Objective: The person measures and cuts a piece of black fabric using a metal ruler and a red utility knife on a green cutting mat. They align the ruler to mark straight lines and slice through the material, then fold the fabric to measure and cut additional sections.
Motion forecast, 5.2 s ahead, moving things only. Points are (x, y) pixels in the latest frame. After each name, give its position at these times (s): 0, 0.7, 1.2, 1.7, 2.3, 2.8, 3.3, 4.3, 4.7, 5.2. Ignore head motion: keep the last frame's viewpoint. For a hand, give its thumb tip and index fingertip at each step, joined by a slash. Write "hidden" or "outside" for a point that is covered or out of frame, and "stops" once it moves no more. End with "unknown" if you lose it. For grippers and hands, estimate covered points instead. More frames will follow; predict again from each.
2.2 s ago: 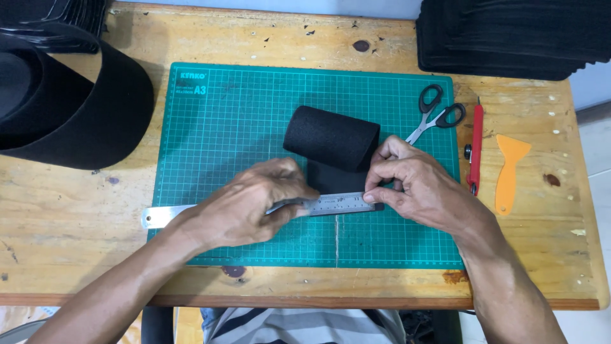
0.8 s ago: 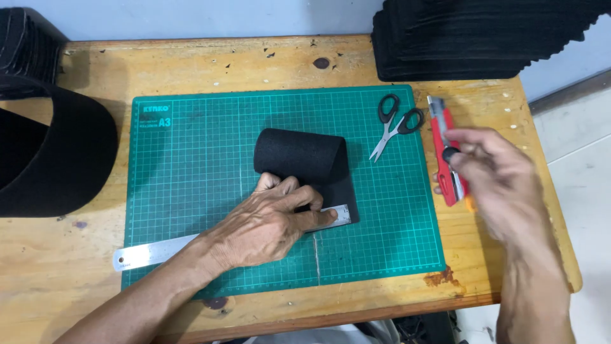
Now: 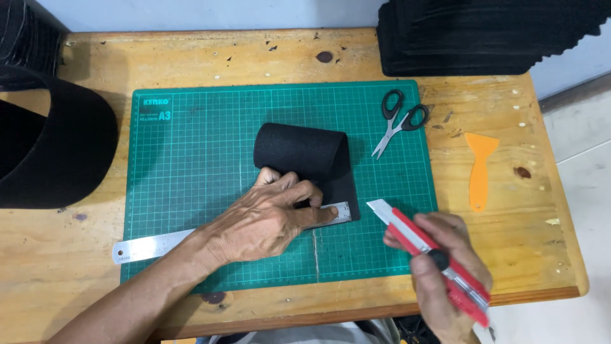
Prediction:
red utility knife: (432, 258) (392, 278) (409, 275) (379, 238) (367, 240) (368, 242) (369, 242) (370, 244) (446, 266) (405, 284)
left hand: (313, 214)/(340, 212) (314, 216)/(339, 212) (313, 218)/(333, 214) (260, 217)/(265, 212) (260, 239)/(274, 217) stops
right hand: (419, 259)/(417, 221) (365, 257)/(371, 239) (382, 254)/(388, 233) (364, 230)/(354, 205) (356, 224)/(345, 204) (354, 224)/(344, 205) (354, 225)/(345, 207) (353, 223)/(343, 203) (404, 251)/(416, 210) (369, 253)/(375, 238)

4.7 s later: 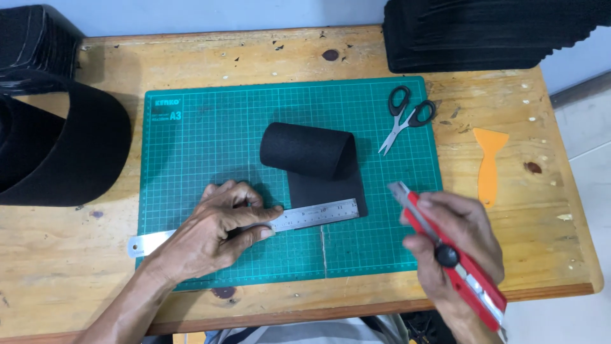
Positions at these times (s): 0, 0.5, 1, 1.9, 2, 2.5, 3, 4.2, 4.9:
red utility knife: (451, 256) (409, 276) (400, 273) (414, 271) (411, 273) (399, 272) (393, 272) (399, 269) (372, 245)
left hand: (267, 235)/(284, 215) (265, 234)/(282, 215) (266, 234)/(283, 215) (328, 225)/(340, 211) (330, 223)/(344, 212) (326, 218)/(345, 211) (327, 218)/(346, 211) (330, 218)/(350, 212) (242, 220)/(286, 205)
right hand: (409, 244)/(422, 204) (375, 247)/(381, 232) (367, 246)/(379, 228) (384, 242)/(395, 221) (383, 244)/(390, 225) (369, 246)/(379, 225) (366, 245)/(373, 225) (373, 247)/(382, 226) (390, 230)/(355, 207)

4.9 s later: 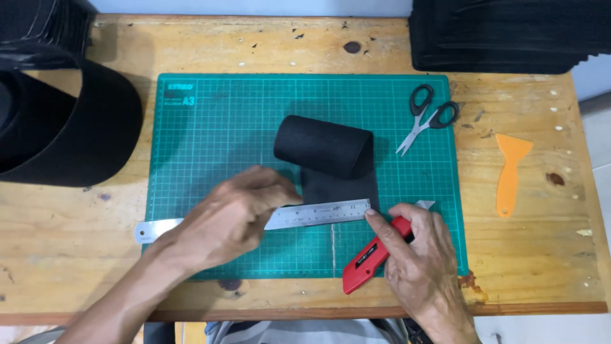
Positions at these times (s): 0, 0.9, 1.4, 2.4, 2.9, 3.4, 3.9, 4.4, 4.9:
left hand: (254, 214)/(299, 202) (271, 231)/(287, 215) (271, 233)/(286, 215) (270, 232)/(285, 220) (272, 232)/(285, 220) (270, 231)/(285, 219) (272, 231)/(285, 221) (271, 231)/(286, 219) (319, 218)/(345, 212)

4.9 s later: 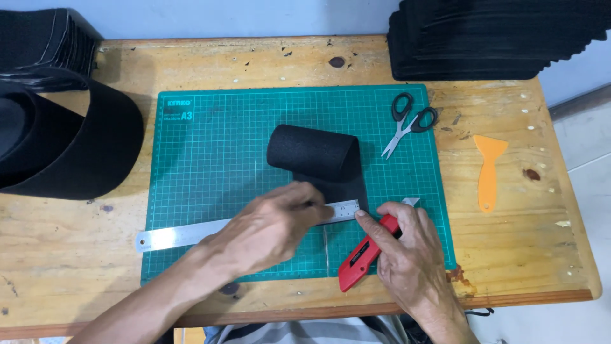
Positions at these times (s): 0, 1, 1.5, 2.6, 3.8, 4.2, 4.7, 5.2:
red utility knife: (373, 247) (466, 279) (416, 258) (408, 260) (389, 267) (390, 272) (398, 269) (390, 268)
left hand: (310, 216)/(334, 210) (332, 214)/(353, 216) (331, 211)/(356, 213) (324, 214)/(356, 212) (322, 221)/(355, 212) (325, 223)/(356, 211) (322, 219)/(357, 210) (322, 220)/(356, 210)
right hand: (390, 230)/(358, 210) (423, 261)/(447, 255) (383, 233)/(386, 222) (376, 233)/(377, 221) (369, 236)/(368, 225) (372, 242)/(366, 229) (372, 239)/(372, 228) (366, 237)/(365, 227)

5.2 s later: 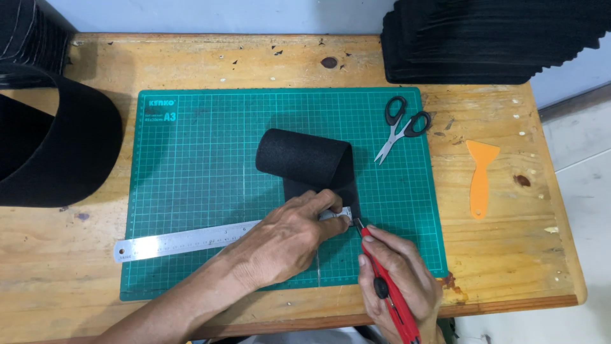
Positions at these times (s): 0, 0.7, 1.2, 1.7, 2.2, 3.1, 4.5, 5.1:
metal ruler: (233, 234) (234, 234) (237, 234) (236, 234) (215, 223) (196, 211) (176, 238) (180, 240)
black fabric strip: (311, 171) (311, 171) (311, 171) (311, 171) (320, 168) (328, 170) (327, 122) (330, 128)
red utility knife: (388, 285) (386, 300) (430, 217) (413, 199) stops
left hand: (316, 230)/(351, 220) (317, 231)/(352, 220) (314, 229)/(354, 221) (316, 234)/(354, 224) (293, 192)/(327, 178) (272, 162)/(286, 131) (271, 203)/(295, 175) (275, 200)/(299, 173)
right hand: (362, 251)/(362, 240) (366, 268)/(361, 255) (453, 207)/(423, 189) (363, 217)/(362, 219) (370, 220)/(363, 223) (366, 228)/(355, 231) (359, 71)/(356, 21) (325, 203)/(320, 202)

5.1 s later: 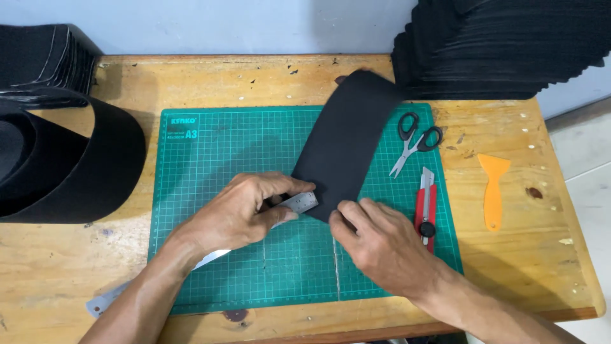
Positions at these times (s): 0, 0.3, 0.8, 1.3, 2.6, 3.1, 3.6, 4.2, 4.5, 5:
metal ruler: (203, 254) (221, 246) (226, 240) (249, 232) (251, 241) (252, 232) (250, 235) (254, 235) stops
black fabric strip: (346, 144) (319, 150) (329, 159) (328, 156) (326, 165) (329, 168) (347, 192) (329, 184) (327, 189) (327, 191)
left hand: (293, 214)/(316, 188) (311, 219)/(305, 187) (305, 205)/(306, 211) (327, 212)/(345, 207) (301, 236)/(312, 215) (297, 229)/(312, 207) (303, 239)/(309, 220) (295, 224)/(312, 213) (297, 227)/(316, 216) (295, 227)/(315, 220)
right hand: (342, 216)/(337, 215) (376, 224)/(356, 216) (360, 228)/(355, 214) (362, 230)/(376, 230) (361, 227)/(356, 205) (361, 227)/(357, 205) (364, 229)/(368, 227) (371, 219)/(357, 205) stops

